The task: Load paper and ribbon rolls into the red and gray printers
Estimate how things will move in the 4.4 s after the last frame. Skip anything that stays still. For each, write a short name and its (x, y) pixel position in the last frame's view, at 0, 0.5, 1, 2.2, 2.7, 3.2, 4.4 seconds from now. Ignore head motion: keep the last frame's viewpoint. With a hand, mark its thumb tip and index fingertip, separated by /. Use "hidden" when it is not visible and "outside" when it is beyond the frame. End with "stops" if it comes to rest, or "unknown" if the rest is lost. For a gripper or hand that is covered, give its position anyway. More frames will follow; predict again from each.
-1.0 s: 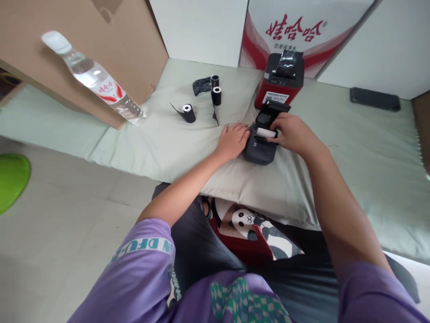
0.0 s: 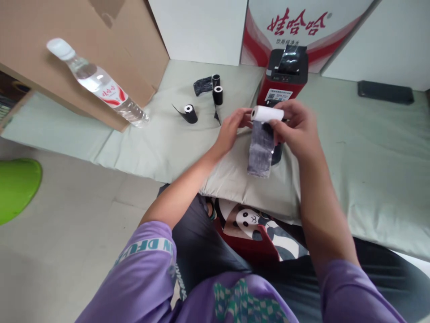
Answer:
black and white paper roll: (267, 114) (254, 127) (250, 136) (167, 83) (175, 89) (183, 95) (183, 95)
black roll with white core: (190, 114) (190, 114) (190, 114) (190, 114) (190, 114) hidden (249, 133)
left hand: (240, 109)/(256, 114) (258, 124)/(258, 119) (250, 144)/(254, 135) (179, 87)/(167, 83) unknown
right hand: (265, 120)/(272, 113) (250, 131)/(256, 113) (245, 140)/(253, 116) (224, 173)/(215, 152) (225, 172)/(215, 154) (225, 173)/(215, 154) (250, 140)/(255, 128)

